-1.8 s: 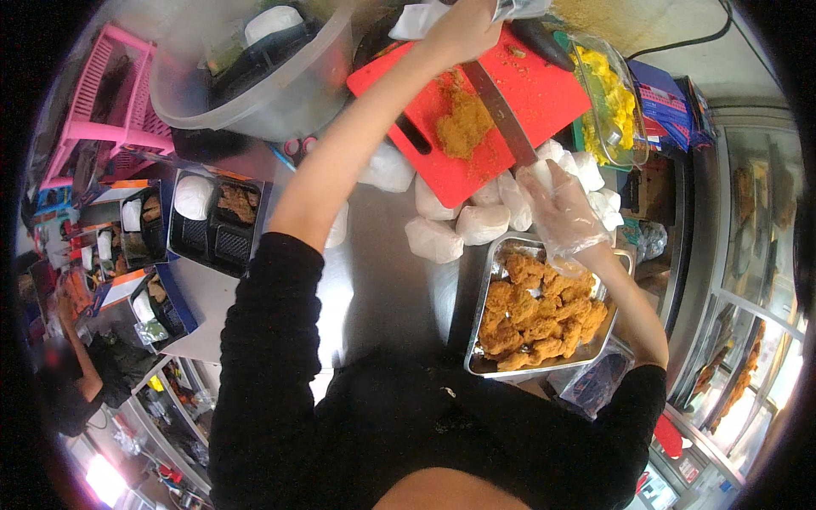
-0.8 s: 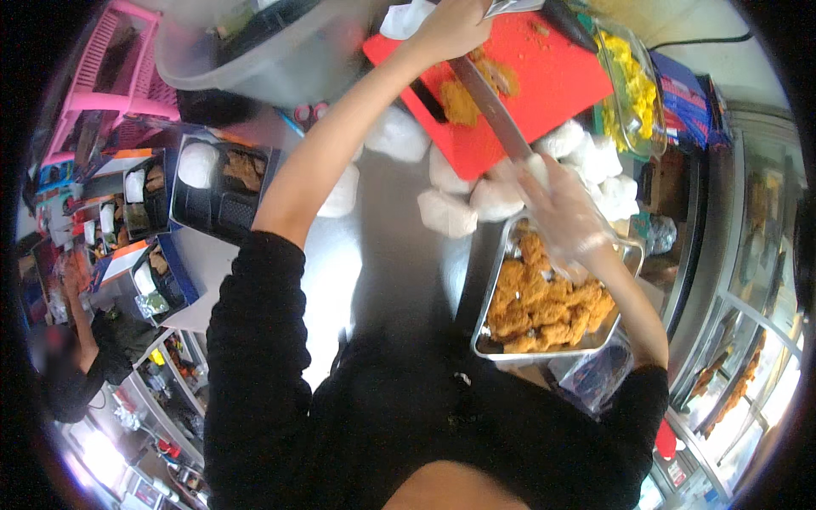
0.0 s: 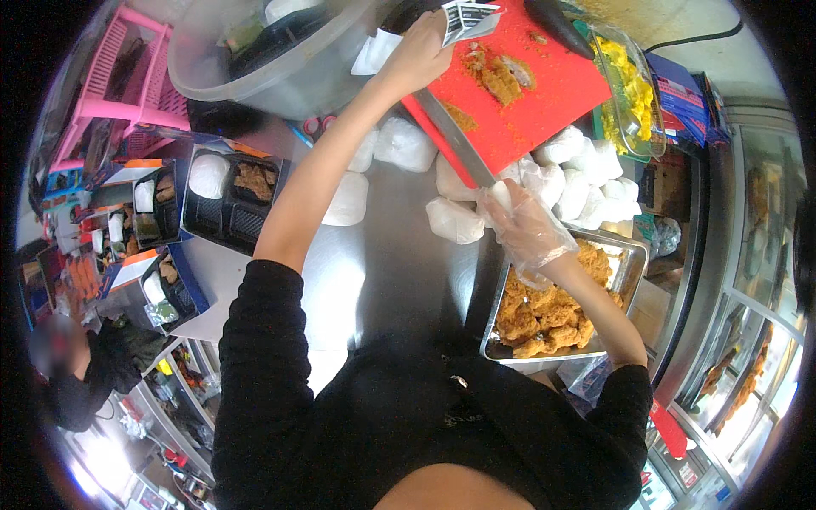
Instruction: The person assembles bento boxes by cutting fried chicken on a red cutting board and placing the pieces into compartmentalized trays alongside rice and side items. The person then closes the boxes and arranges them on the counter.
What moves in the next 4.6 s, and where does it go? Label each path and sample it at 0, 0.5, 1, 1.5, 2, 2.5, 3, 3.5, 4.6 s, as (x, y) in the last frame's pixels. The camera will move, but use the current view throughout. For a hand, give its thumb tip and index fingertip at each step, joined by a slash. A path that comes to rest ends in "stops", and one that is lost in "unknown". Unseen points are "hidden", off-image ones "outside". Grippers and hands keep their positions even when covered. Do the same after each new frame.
paper order receipts: (453, 25) (474, 22) (509, 3) (503, 5) (550, 9) outside (169, 385) (132, 362) (144, 378)
long knife with white handle: (465, 153) (477, 150) (509, 125) (509, 123) (545, 97) (567, 81) (521, 65) stops
fried chicken cutlet: (491, 84) (491, 84) (491, 84) (491, 84) (491, 84) (491, 84) (496, 92) (487, 76) (215, 246)
left hand: (461, 36)/(470, 13) (478, 34)/(506, 12) (509, 5)/outside (503, 14)/outside (543, 16)/(553, 5) outside (151, 381)/(141, 356) (120, 355)/(118, 339) (131, 373)/(128, 359)
right hand: (487, 198)/(492, 187) (491, 198)/(502, 185) (524, 171)/(526, 168) (528, 165)/(530, 162) (558, 133)/(558, 136) (580, 127)/(585, 134) (491, 75)/(518, 38) (491, 80)/(518, 83) (241, 197)/(262, 182)

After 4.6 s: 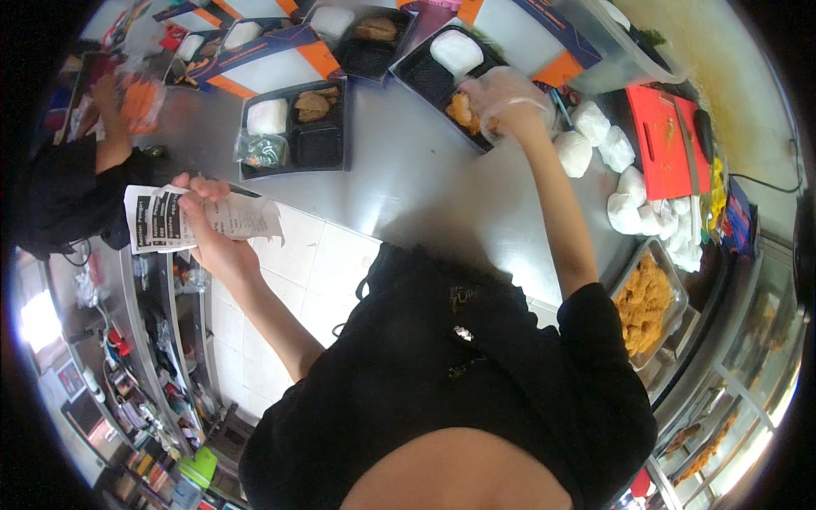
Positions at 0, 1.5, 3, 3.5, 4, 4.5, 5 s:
paper order receipts: (198, 218) (585, 214) (581, 217) (618, 163) (700, 134) (711, 126) (696, 132)
long knife with white handle: (691, 159) (691, 159) (691, 159) (690, 169) (671, 193) (683, 185) (669, 180)
fried chicken cutlet: hidden (667, 339) (668, 143) stops
fried chicken cutlet: hidden hidden (684, 255) (665, 177) stops
left hand: (183, 199)/(187, 178) (612, 195)/(599, 171) (599, 209)/(588, 193) (638, 171)/(621, 159) (750, 135)/(737, 140) (710, 139)/(714, 131) (689, 131)/(692, 119)
right hand: (467, 93)/(485, 95) (665, 349)/(675, 339) (703, 245)/(699, 248) (693, 207)/(704, 199) (661, 240)/(658, 240) (680, 223)/(678, 227) (666, 215)/(664, 221)

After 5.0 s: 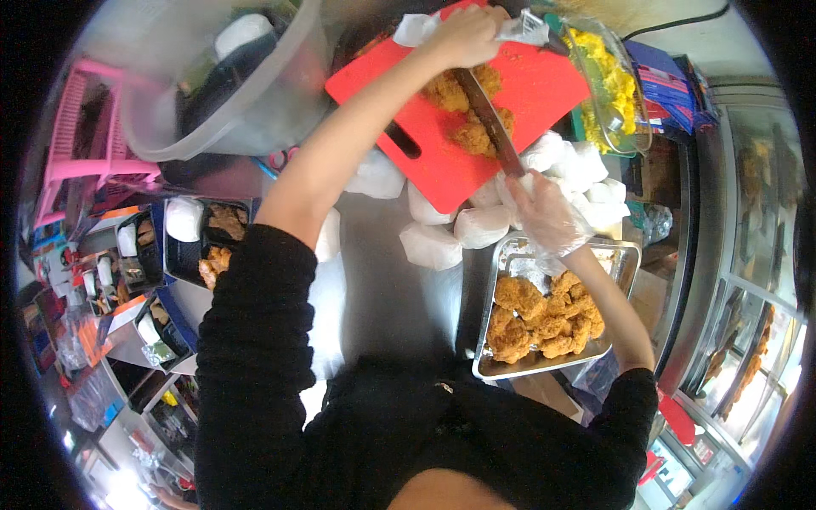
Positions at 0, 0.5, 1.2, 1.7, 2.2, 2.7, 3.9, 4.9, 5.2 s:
paper order receipts: (513, 28) (513, 26) (489, 27) outside (506, 6) (508, 8) (539, 19) (161, 329) (177, 432)
long knife with white handle: (495, 130) (493, 128) (481, 134) (533, 113) (515, 105) (525, 97) (521, 119) (539, 73) (543, 88)
left hand: (499, 36)/(498, 16) (502, 38)/(497, 17) (482, 44)/(480, 27) (541, 6)/outside (512, 16)/outside (520, 10)/outside (526, 29)/(530, 12) (148, 321)/(145, 280) (168, 435)/(159, 406)
right hand: (511, 184)/(524, 184) (501, 177)/(515, 178) (495, 203)/(503, 178) (538, 170)/(547, 168) (528, 149)/(530, 153) (527, 136)/(542, 141) (536, 168)/(543, 170) (537, 113)/(562, 103) (450, 124)/(477, 74)

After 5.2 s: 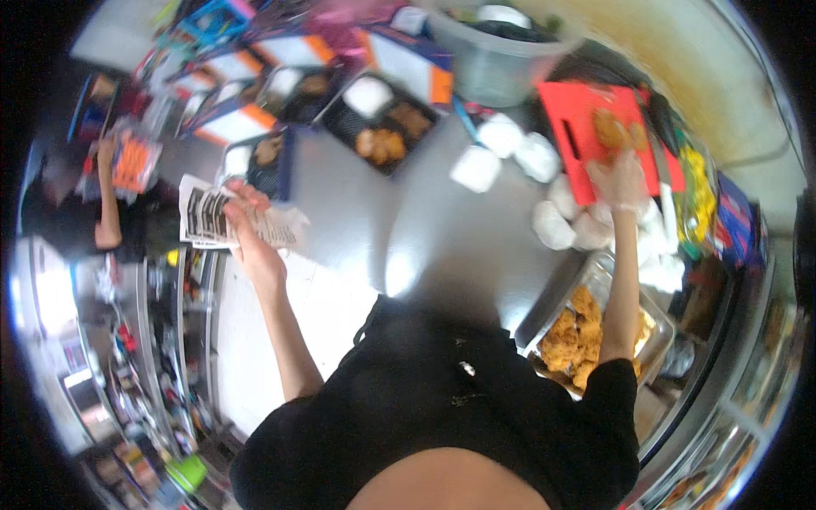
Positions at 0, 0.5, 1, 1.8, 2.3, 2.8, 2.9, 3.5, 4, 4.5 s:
paper order receipts: (236, 219) (176, 241) (186, 276) (221, 218) (156, 259) (173, 165) (199, 138) (210, 130) (220, 184) (223, 194)
fried chicken cutlet: (617, 130) (617, 130) (617, 130) (608, 126) (588, 109) (251, 182) (252, 183) (266, 179) hidden hidden
fried chicken cutlet: (612, 168) (396, 97) (304, 106) stops
blue and orange bento box: (252, 163) (252, 163) (252, 163) (252, 163) (252, 163) (252, 163) (252, 163) (255, 169) (263, 171) (268, 176)
left hand: (229, 210)/(241, 185) (172, 231)/(183, 214) (181, 267)/(187, 258) (213, 200)/(227, 189) (161, 248)/(175, 232) (194, 162)/(186, 158) (218, 144)/(212, 142) (219, 143)/(220, 129) (220, 186)/(236, 186) (224, 191)/(235, 188)
right hand: (598, 160)/(626, 138) (391, 111)/(401, 95) (357, 62)/(373, 38) (601, 134)/(627, 127) (561, 110)/(573, 99) (244, 182)/(266, 151) (244, 162)/(272, 129) (302, 123)/(306, 111) (302, 149)/(315, 148) (303, 175)/(327, 174)

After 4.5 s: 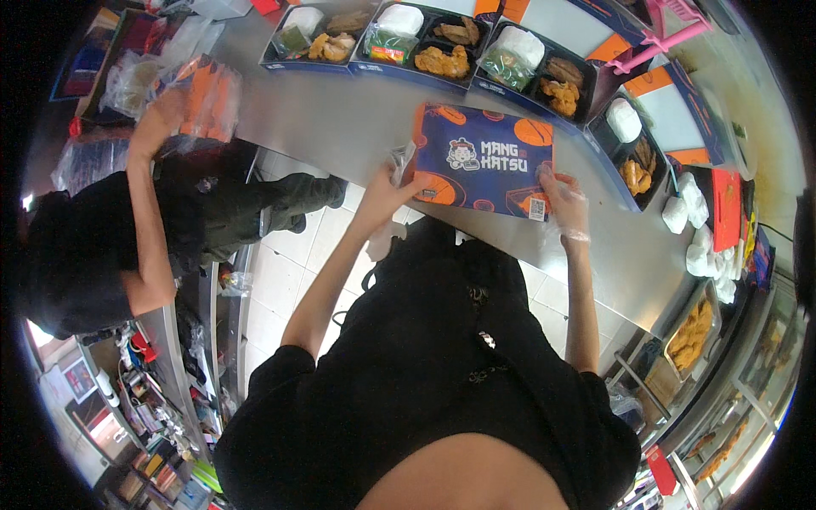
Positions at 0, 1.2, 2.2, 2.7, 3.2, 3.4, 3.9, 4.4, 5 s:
paper order receipts: (399, 172) (378, 195) (361, 182) (362, 193) (370, 117) (375, 115) (606, 101) (645, 94) (605, 128)
fried chicken cutlet: (635, 176) (635, 176) (635, 176) (635, 176) (635, 176) (635, 176) (622, 213) (632, 221) (640, 224)
blue and orange bento box: (482, 161) (471, 174) (450, 150) (450, 151) (450, 148) (453, 147) (485, 141) stops
blue and orange bento box: (631, 150) (631, 150) (631, 150) (631, 150) (631, 150) (631, 150) (619, 184) (623, 189) (628, 202)
left hand: (428, 173)/(405, 163) (405, 198)/(401, 191) (394, 176)/(389, 180) (388, 186)/(377, 184) (393, 122)/(384, 125) (390, 120)/(377, 102) (623, 139)/(622, 103) (655, 129)/(652, 102) (615, 153)/(615, 131)
right hand: (544, 175)/(555, 177) (528, 207)/(528, 212) (517, 177)/(515, 186) (505, 181)/(526, 179) (509, 170)/(518, 158) (605, 179)/(617, 182) (637, 233)/(643, 233) (686, 184)/(699, 184) (680, 212)/(679, 201)

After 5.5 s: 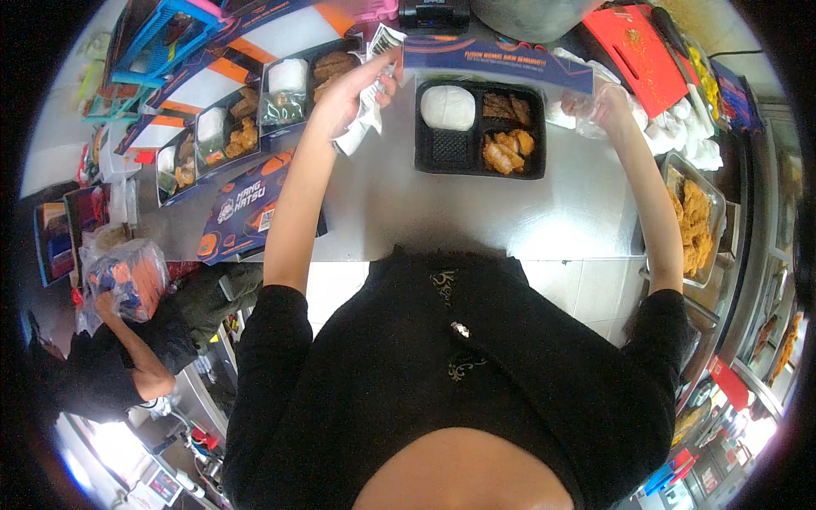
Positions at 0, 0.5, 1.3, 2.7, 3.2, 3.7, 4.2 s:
paper order receipts: (374, 83) (369, 68) (385, 60) (390, 59) (375, 63) (385, 41) (383, 40)
fried chicken cutlet: (507, 150) (514, 136) (513, 135) (513, 135) (513, 135) (494, 160) (492, 152)
blue and orange bento box: (481, 126) (486, 118) (482, 116) (481, 112) (483, 114) (467, 134) (463, 130)
clear packet of greens: hidden (451, 72) (437, 70) (462, 128) (466, 138) (442, 150) (438, 150)
small red and green sauce sachet: hidden hidden hidden (444, 71) (444, 71) (444, 83) (428, 81)
left hand: (384, 57)/(401, 54) (387, 42)/(394, 49) (409, 30)/(394, 45) (413, 28)/(403, 43) (392, 18)/(404, 31) (427, 49)/(399, 50) (410, 26)/(397, 36)
right hand: (575, 67)/(562, 69) (547, 72)/(549, 54) (463, 67)/(455, 62) (479, 118)/(473, 104) (535, 42)/(553, 36) (554, 53)/(594, 42) (465, 81)/(447, 66)

